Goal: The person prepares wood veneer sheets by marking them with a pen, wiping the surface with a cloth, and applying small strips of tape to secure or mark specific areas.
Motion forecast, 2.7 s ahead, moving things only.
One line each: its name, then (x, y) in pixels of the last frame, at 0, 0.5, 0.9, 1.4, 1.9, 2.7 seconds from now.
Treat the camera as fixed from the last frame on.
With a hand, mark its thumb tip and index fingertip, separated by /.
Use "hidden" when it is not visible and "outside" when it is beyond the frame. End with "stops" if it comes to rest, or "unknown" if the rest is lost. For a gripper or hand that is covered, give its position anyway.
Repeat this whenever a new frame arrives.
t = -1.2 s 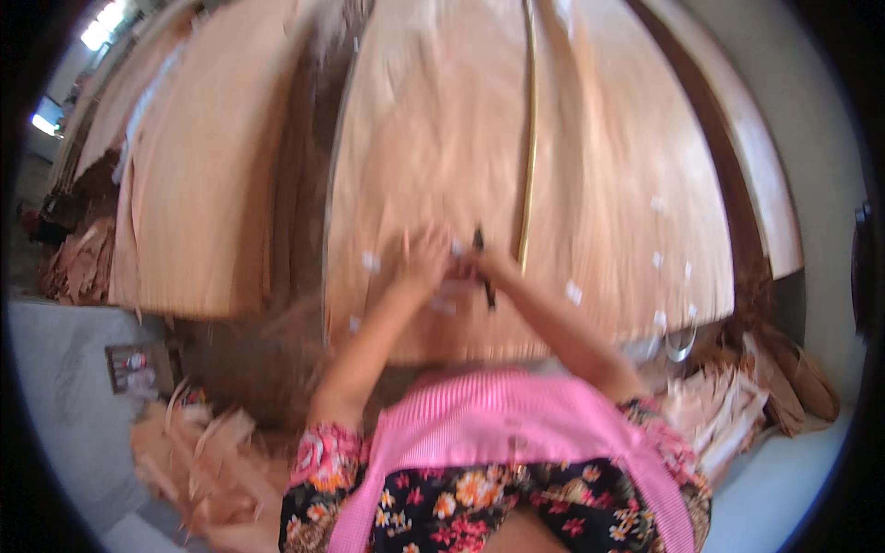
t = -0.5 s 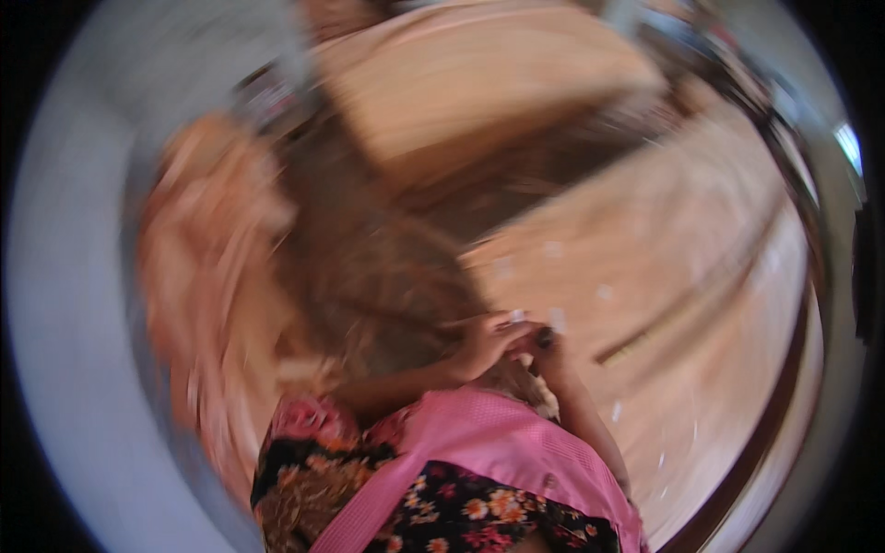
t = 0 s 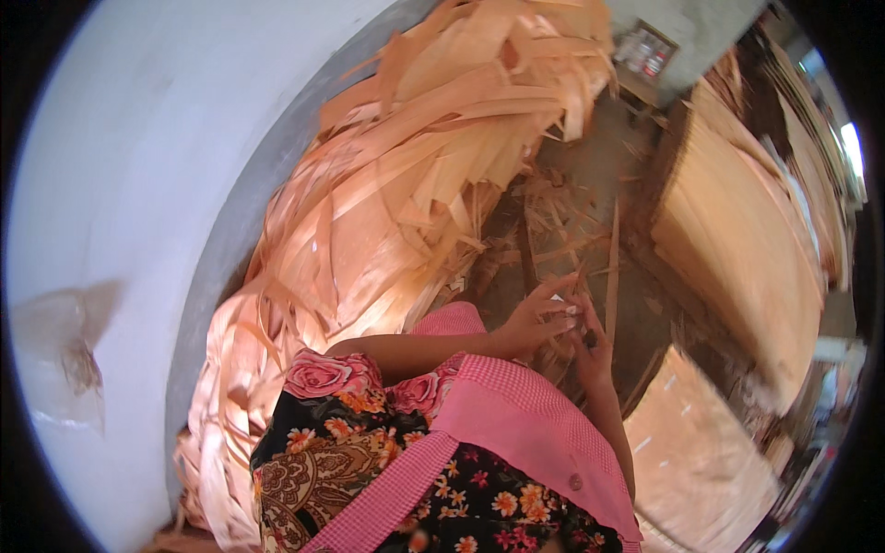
black pen-like knife: (589, 337) (590, 186) (602, 140) (544, 78) (634, 14) (761, 226)
long tapered wood veneer strip: (463, 105) (463, 105) (463, 105) (452, 75) (589, 15) (745, 215)
small white tape piece: (559, 300) (566, 188) (590, 126) (613, 53) outside (772, 217)
left hand: (569, 322)/(579, 313) (527, 168)/(526, 159) (420, 167)/(415, 160) (473, 47)/(470, 43) (504, 54)/(494, 47) (716, 119)/(716, 121)
right hand: (575, 328)/(583, 297) (576, 181)/(574, 181) (591, 138)/(584, 139) (532, 84)/(526, 84) (618, 5)/(621, 8) (767, 211)/(763, 210)

